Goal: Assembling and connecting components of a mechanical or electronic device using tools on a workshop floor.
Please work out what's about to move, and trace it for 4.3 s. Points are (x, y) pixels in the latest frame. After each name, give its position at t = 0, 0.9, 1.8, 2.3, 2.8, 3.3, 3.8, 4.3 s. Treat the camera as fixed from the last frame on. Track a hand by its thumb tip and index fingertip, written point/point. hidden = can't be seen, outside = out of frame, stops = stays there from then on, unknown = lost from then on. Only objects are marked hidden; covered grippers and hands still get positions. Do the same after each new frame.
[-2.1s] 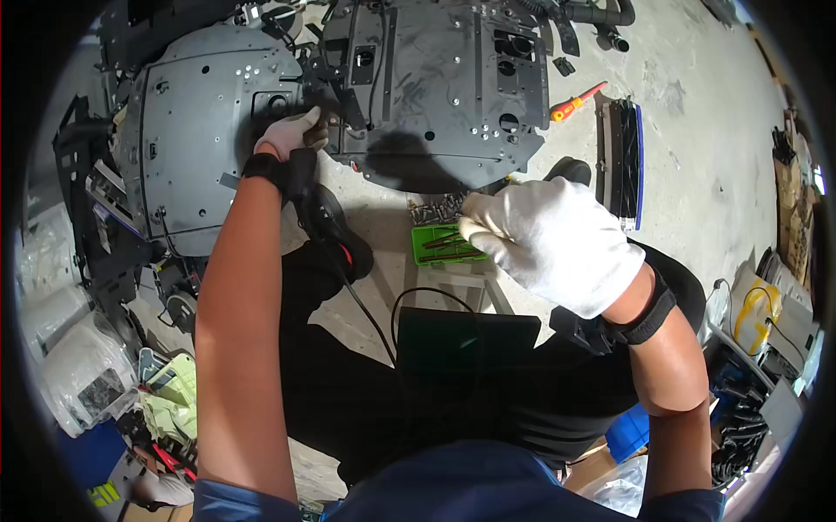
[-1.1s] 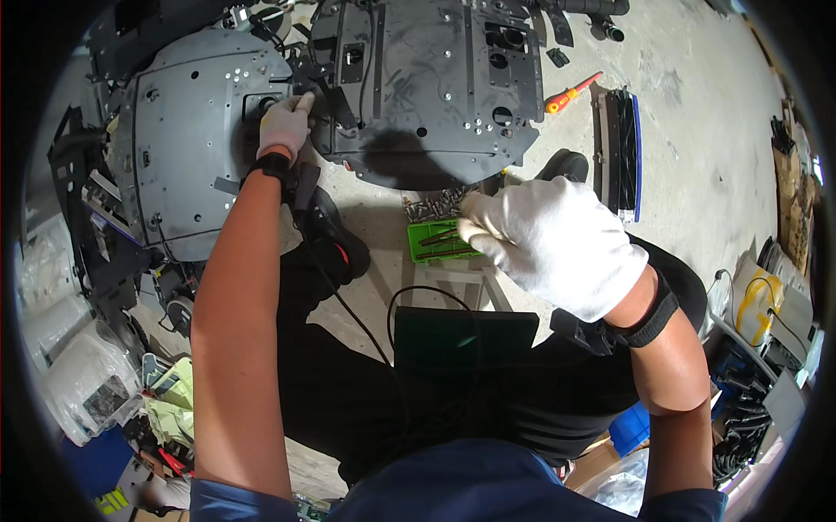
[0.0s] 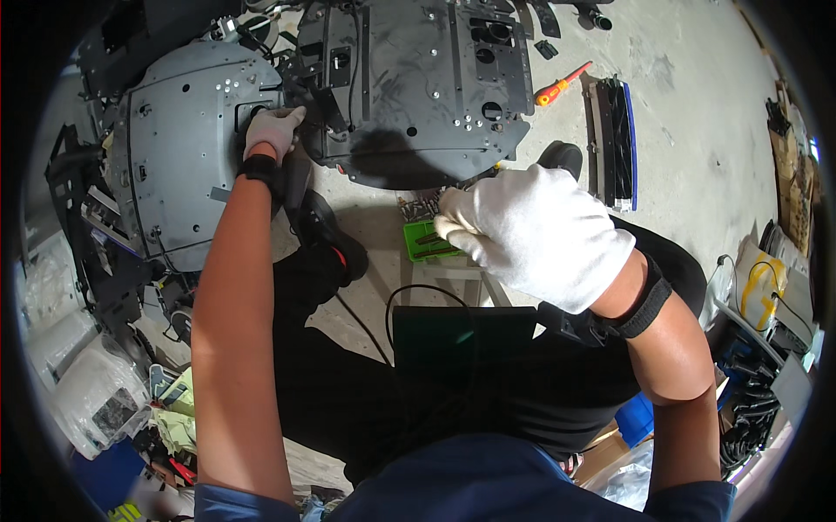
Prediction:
left hand: (302, 111)/(298, 116) (302, 105)/(302, 117) (306, 112)/(306, 111) (292, 111)/(283, 118) (293, 105)/(282, 109) (301, 107)/(305, 104) (310, 103)/(301, 113) (298, 109)/(297, 110)

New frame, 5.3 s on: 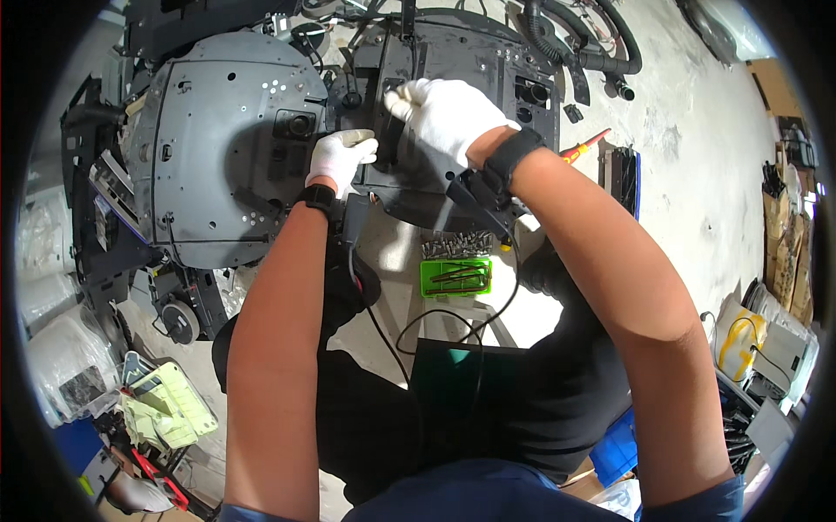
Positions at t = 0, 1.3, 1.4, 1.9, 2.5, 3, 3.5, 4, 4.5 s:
long black metal bracket: (389, 134) (378, 158) (377, 158) (372, 160) (373, 153) (371, 151) (373, 152) (366, 150) (368, 146)
left hand: (374, 142)/(369, 139) (361, 138)/(364, 135) (362, 133)/(360, 136) (350, 123)/(347, 125) (358, 133)/(353, 143) (345, 132)/(349, 131) (349, 134)/(356, 133) (344, 124)/(341, 132) (351, 133)/(349, 133)
right hand: (390, 102)/(408, 111) (371, 124)/(389, 129) (371, 124)/(389, 129) (359, 133)/(383, 130) (365, 122)/(389, 122) (365, 123)/(385, 119) (364, 122)/(384, 120) (367, 123)/(381, 118) (362, 119)/(381, 119)

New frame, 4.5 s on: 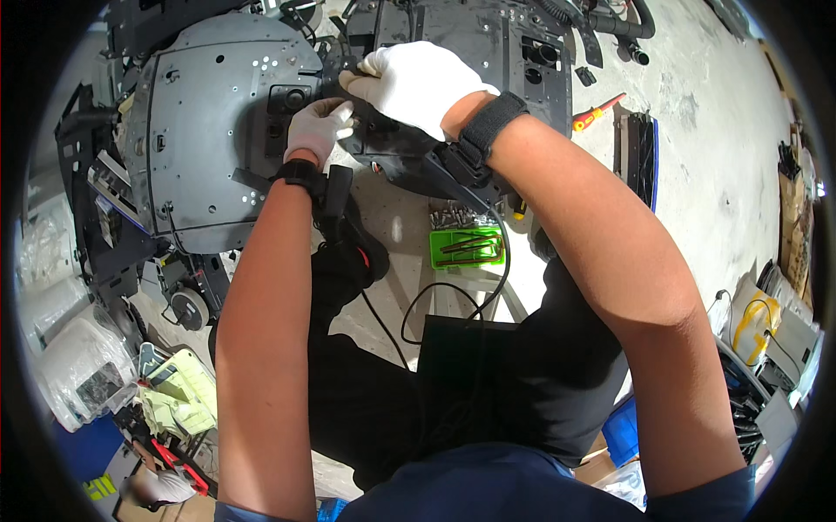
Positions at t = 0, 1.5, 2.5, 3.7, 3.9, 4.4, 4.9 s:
long black metal bracket: (367, 115) (369, 116) (380, 112) (629, 124) (625, 117) (603, 129) (583, 126)
copper-colored hex key: hidden hidden hidden (360, 129) (368, 127) (383, 133) (385, 139)
left hand: (347, 102)/(345, 102) (343, 100)/(347, 109) (291, 70)/(300, 84) (414, 116)/(403, 147) (409, 100)/(404, 139) (430, 135)/(435, 150) (451, 161)/(451, 147)
right hand: (351, 84)/(373, 83) (345, 79)/(371, 81) (390, 91)/(404, 77) (770, 127)/(741, 117) (777, 136)/(747, 125) (723, 127)/(710, 116) (712, 114)/(686, 122)

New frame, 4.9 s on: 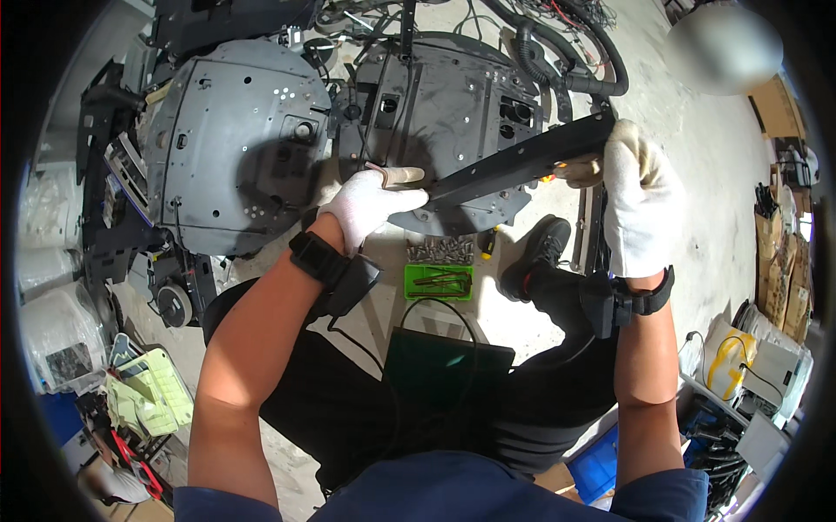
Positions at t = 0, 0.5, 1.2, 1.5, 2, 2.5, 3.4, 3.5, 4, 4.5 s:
long black metal bracket: (520, 162) (522, 169) (534, 174) (554, 164) (560, 166) (525, 148) (562, 150) (556, 139) (375, 88) (317, 97)
copper-colored hex key: (376, 170) (394, 179) hidden hidden hidden hidden hidden hidden hidden (273, 104)
left hand: (424, 190)/(426, 182) (429, 220)/(428, 204) (410, 185)/(412, 184) (405, 244)/(401, 246) (399, 235)/(392, 240) (404, 155)/(388, 188) (423, 132)/(424, 159) (456, 145)/(449, 173) (397, 109)/(406, 127) (288, 79)/(310, 90)
right hand: (607, 136)/(592, 147) (599, 133)/(589, 148) (599, 122)/(585, 152) (613, 116)/(596, 137) (615, 115)/(602, 142) (631, 109)/(604, 119) (620, 159)/(605, 159) (613, 162)/(601, 160) (437, 90)/(424, 94) (333, 78)/(326, 90)

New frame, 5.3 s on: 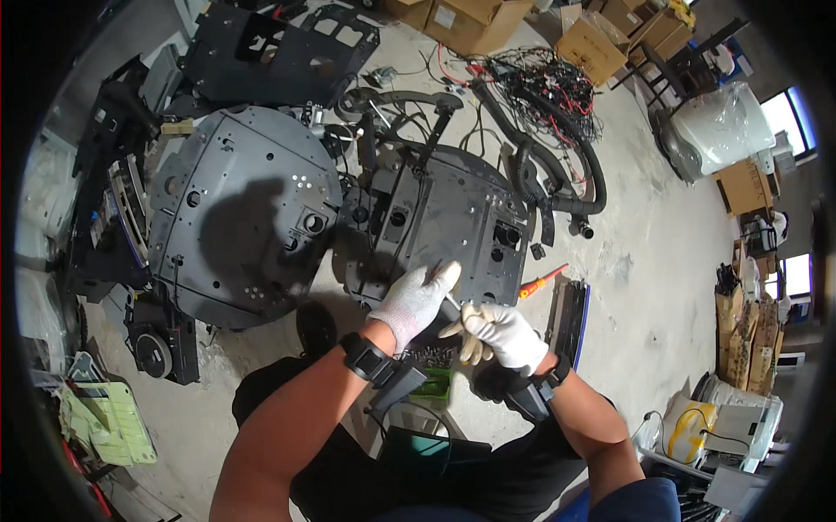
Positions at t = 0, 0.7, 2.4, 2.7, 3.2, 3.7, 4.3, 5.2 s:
copper-colored hex key: (451, 299) (481, 251) (279, 178) (285, 177) (289, 176) (286, 174) (266, 176) (300, 176)
left hand: (450, 267)/(448, 280) (470, 272)/(460, 271) (275, 165)/(290, 168) (279, 164)/(293, 167) (282, 163)/(294, 165) (276, 160)/(291, 162) (258, 164)/(270, 163) (292, 168)/(307, 161)
right hand: (468, 315)/(453, 331) (539, 261)/(511, 266) (383, 257)/(390, 261) (382, 257)/(385, 264) (384, 256)/(388, 263) (384, 256)/(389, 263) (410, 290)/(407, 301) (455, 335)/(445, 341)

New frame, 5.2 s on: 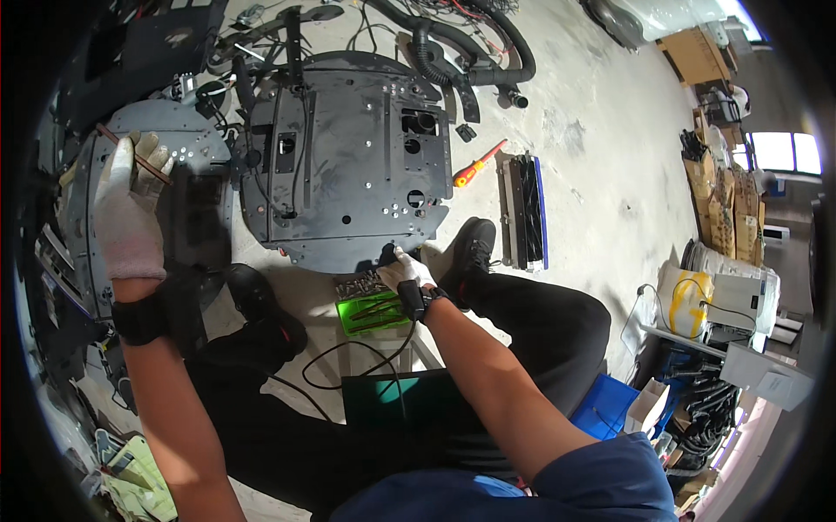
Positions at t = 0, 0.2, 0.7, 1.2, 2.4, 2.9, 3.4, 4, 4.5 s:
copper-colored hex key: (136, 155) (148, 145) (149, 149) hidden (418, 215) (413, 210) stops
left hand: (122, 153)/(141, 136) (135, 138)/(155, 127) (136, 142)/(157, 130) (189, 127)/(206, 120) (260, 155)/(262, 144) (245, 152)/(248, 142) (241, 150)/(245, 141) stops
right hand: (395, 250)/(388, 259) (401, 250)/(390, 259) (397, 247)/(387, 255) (425, 201)/(407, 214) (427, 206)/(429, 218) (418, 200)/(420, 215) (423, 196)/(429, 206) (416, 199)/(428, 215) (414, 199)/(422, 213)

